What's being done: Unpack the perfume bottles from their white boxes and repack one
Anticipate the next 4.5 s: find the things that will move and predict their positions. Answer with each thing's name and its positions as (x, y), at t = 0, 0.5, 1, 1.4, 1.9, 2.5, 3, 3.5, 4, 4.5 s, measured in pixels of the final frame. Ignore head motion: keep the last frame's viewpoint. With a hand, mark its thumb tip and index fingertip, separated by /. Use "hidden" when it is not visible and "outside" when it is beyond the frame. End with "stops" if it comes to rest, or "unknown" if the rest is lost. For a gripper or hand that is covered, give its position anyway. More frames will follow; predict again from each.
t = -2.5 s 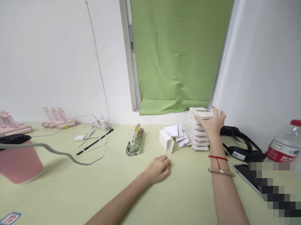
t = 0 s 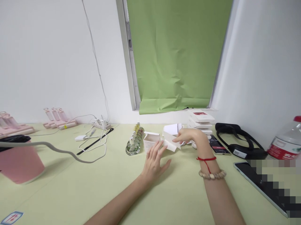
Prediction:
white cardboard insert: (171, 142) (168, 154) (170, 170) (163, 162) (168, 159) (169, 157) (169, 158) (147, 144) (143, 144) (147, 139)
left hand: (166, 159)/(166, 146) (172, 165)/(163, 143) (180, 183)/(170, 154) (174, 168)/(163, 153) (174, 166)/(160, 149) (174, 168)/(160, 147) (174, 167)/(162, 148) (159, 151)/(141, 140) (154, 150)/(136, 140) (153, 153)/(141, 144)
right hand: (173, 143)/(179, 143) (168, 145)/(183, 146) (165, 153)/(173, 162) (167, 150)/(167, 138) (174, 155)/(174, 155) (175, 150)/(172, 153) (172, 151)/(169, 152) (154, 157)/(156, 135) (141, 153)/(157, 125) (142, 151)/(146, 124)

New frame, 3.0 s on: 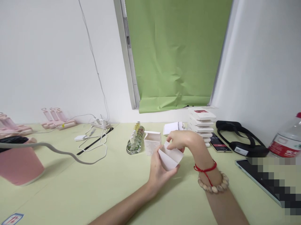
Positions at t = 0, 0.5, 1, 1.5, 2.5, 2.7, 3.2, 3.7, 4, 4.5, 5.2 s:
white perfume box: (152, 142) hidden hidden hidden (155, 147) (158, 148) (158, 151) (158, 150) (159, 151) (157, 148) (161, 149)
white cardboard insert: (170, 156) (148, 143) (145, 143) (148, 138) (162, 128) (160, 130) (159, 130) (160, 132) (159, 134) (156, 137) hidden
left hand: (176, 165)/(163, 146) (160, 150)/(142, 139) (155, 149)/(136, 139) (155, 152)/(141, 143) (156, 146)/(146, 135) (157, 147)/(148, 137) (157, 147)/(153, 138) (159, 150)/(152, 142) (160, 150)/(153, 143) (156, 147)/(149, 138) (156, 148)/(152, 141)
right hand: (173, 149)/(170, 150) (156, 157)/(157, 134) (142, 152)/(158, 124) (143, 150)/(147, 122) (162, 114)/(165, 114) (160, 117)/(163, 115) (159, 120)/(163, 116) (159, 123)/(164, 118) (155, 128)/(163, 120) (154, 141)/(158, 136) (161, 135)/(163, 138)

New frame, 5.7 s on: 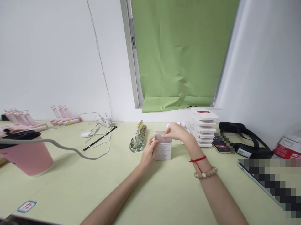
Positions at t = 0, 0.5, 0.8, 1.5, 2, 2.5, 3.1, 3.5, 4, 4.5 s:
white perfume box: (163, 148) (163, 146) (164, 143) (160, 143) (165, 143) (173, 140) stops
round glass perfume bottle: (136, 146) (136, 146) (136, 146) (136, 146) (136, 146) (136, 143) (150, 144) stops
left hand: (156, 144)/(161, 144) (162, 147)/(160, 141) (161, 148)/(157, 135) (158, 146)/(156, 138) (159, 147)/(158, 140) (144, 143)/(131, 138) (152, 148)/(148, 143) (153, 148)/(155, 146) (151, 142)/(149, 138) (141, 144)/(143, 141)
right hand: (163, 137)/(166, 139) (165, 135)/(166, 137) (169, 134)/(164, 131) (159, 134)/(166, 142) (173, 132)/(167, 132) (183, 131)/(173, 130) stops

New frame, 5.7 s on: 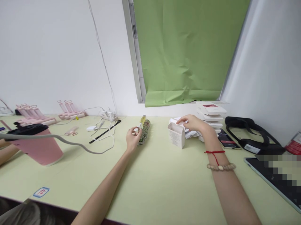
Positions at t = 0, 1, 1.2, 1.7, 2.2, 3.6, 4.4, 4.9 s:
white perfume box: (176, 135) (176, 135) (177, 135) (177, 135) (177, 135) (171, 139) (174, 140) (174, 140)
round glass perfume bottle: (141, 139) (140, 148) (133, 146) (130, 143) (127, 139) stops
round glass perfume bottle: (142, 134) (140, 141) (137, 141) (134, 139) (129, 135) stops
pale green glass perfume bottle: (143, 131) (143, 131) (143, 131) (143, 131) (143, 131) (150, 135) (161, 155) (167, 158)
left hand: (141, 129)/(139, 129) (142, 134)/(143, 138) (137, 132)/(137, 136) (135, 130)/(132, 134) (129, 127)/(127, 131) (153, 136)/(151, 133) (164, 154)/(158, 156) (158, 139)/(158, 136)
right hand: (185, 126)/(177, 124) (184, 126)/(177, 124) (184, 127)/(176, 125) (183, 127)/(176, 125) (184, 127)/(177, 124) (180, 125)/(172, 125) (169, 125)/(165, 124) (165, 155)/(161, 148)

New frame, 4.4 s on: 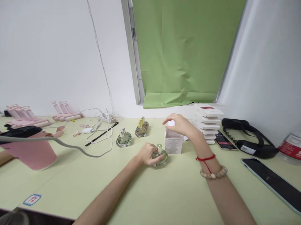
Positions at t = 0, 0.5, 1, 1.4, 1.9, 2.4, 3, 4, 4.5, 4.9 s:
white perfume box: (174, 142) (174, 142) (171, 134) (161, 136) (162, 136) (161, 135) (160, 139) (160, 143) stops
pale green glass perfume bottle: (160, 157) (166, 161) (168, 158) (170, 157) (171, 151) (170, 145) (167, 130) (161, 130) (160, 135) hidden
left hand: (163, 156)/(157, 159) (157, 141)/(157, 138) (163, 150)/(164, 144) (160, 144)/(154, 133) (158, 141)/(153, 129) (157, 141)/(154, 130) (157, 141)/(153, 128) (159, 146)/(154, 136) (159, 144)/(156, 134) (160, 144)/(159, 137)
right hand: (168, 127)/(164, 126) (164, 158)/(161, 150) unknown

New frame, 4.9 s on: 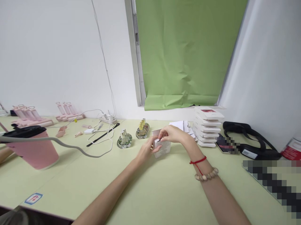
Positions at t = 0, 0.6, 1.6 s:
left hand: (160, 146)/(160, 139) (159, 145)/(158, 136) (156, 141)/(159, 137)
right hand: (162, 141)/(160, 141) (162, 136)/(161, 136) (169, 130)/(166, 124)

